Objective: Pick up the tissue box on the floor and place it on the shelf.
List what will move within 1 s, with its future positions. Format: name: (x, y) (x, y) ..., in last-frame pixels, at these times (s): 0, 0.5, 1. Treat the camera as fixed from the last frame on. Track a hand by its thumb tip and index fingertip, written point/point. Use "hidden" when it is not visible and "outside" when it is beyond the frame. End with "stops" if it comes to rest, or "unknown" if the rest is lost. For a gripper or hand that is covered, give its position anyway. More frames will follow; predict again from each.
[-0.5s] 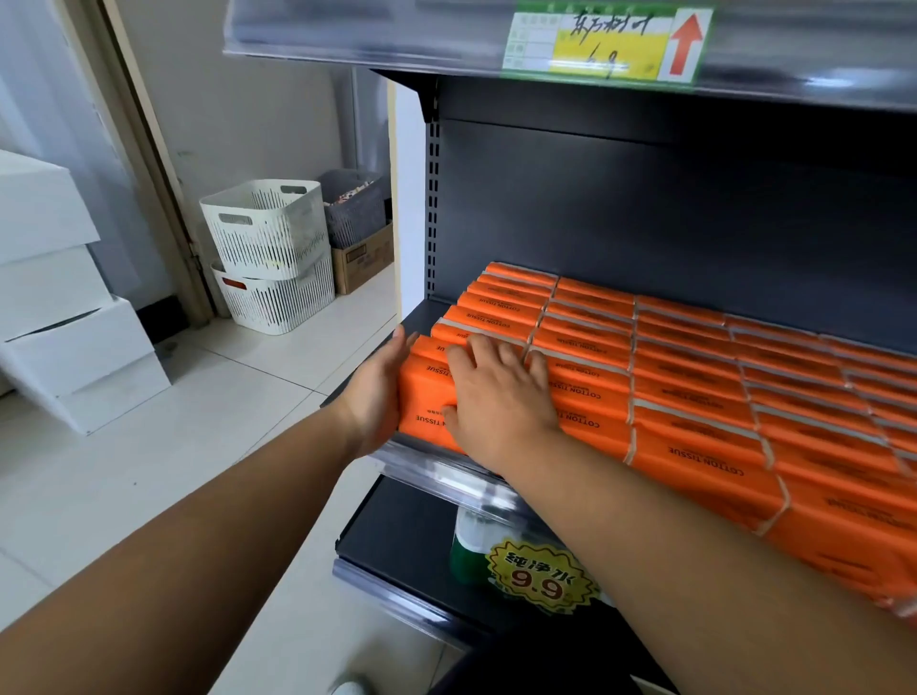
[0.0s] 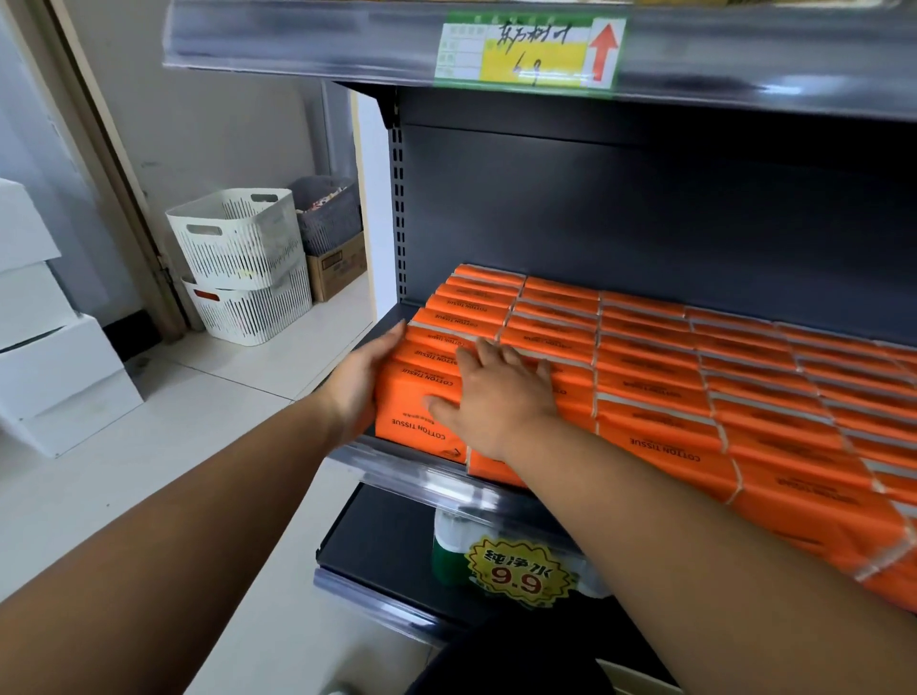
left hand: (407, 325)/(438, 337) (585, 458)/(594, 355) (537, 471)/(609, 385)
right hand: (423, 392)/(458, 340) (614, 394)/(645, 341) (659, 490)/(648, 388)

